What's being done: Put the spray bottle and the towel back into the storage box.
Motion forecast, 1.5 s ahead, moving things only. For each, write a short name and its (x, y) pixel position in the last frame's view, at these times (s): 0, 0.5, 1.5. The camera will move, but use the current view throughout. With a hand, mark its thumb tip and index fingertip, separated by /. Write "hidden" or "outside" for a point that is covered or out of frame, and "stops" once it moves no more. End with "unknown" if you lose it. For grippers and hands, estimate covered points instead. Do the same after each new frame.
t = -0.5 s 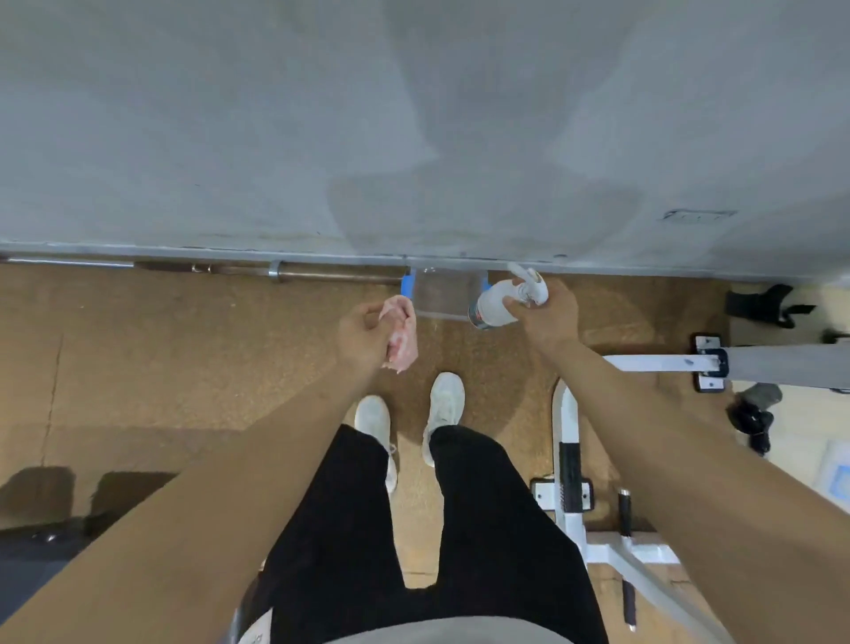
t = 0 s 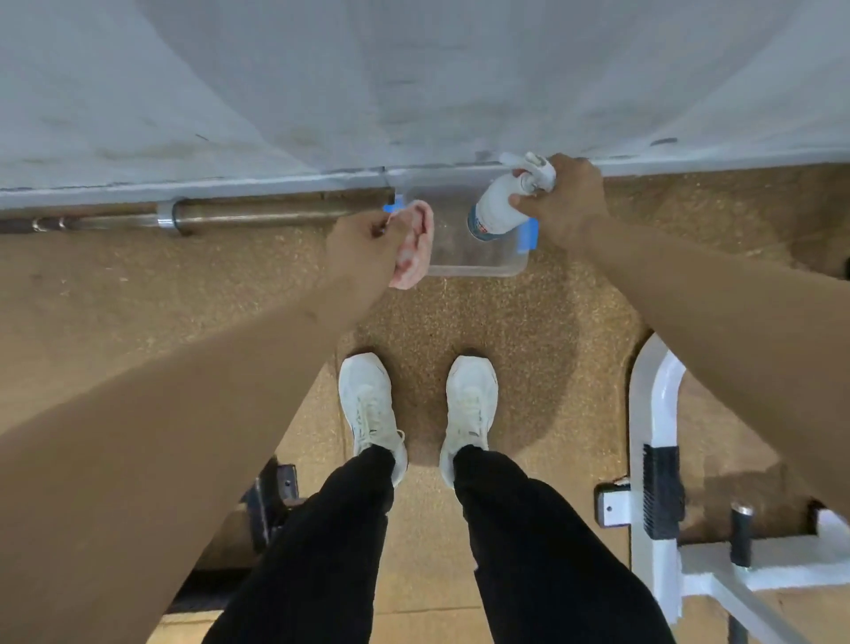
white spray bottle: (506, 200) (495, 226) (495, 226)
pink towel: (413, 244) (431, 229) (430, 207)
left hand: (416, 226)/(413, 244) (421, 222)/(420, 236) (406, 223)/(397, 204)
right hand: (513, 196)/(527, 184) (508, 243)/(535, 232) (487, 227)/(522, 203)

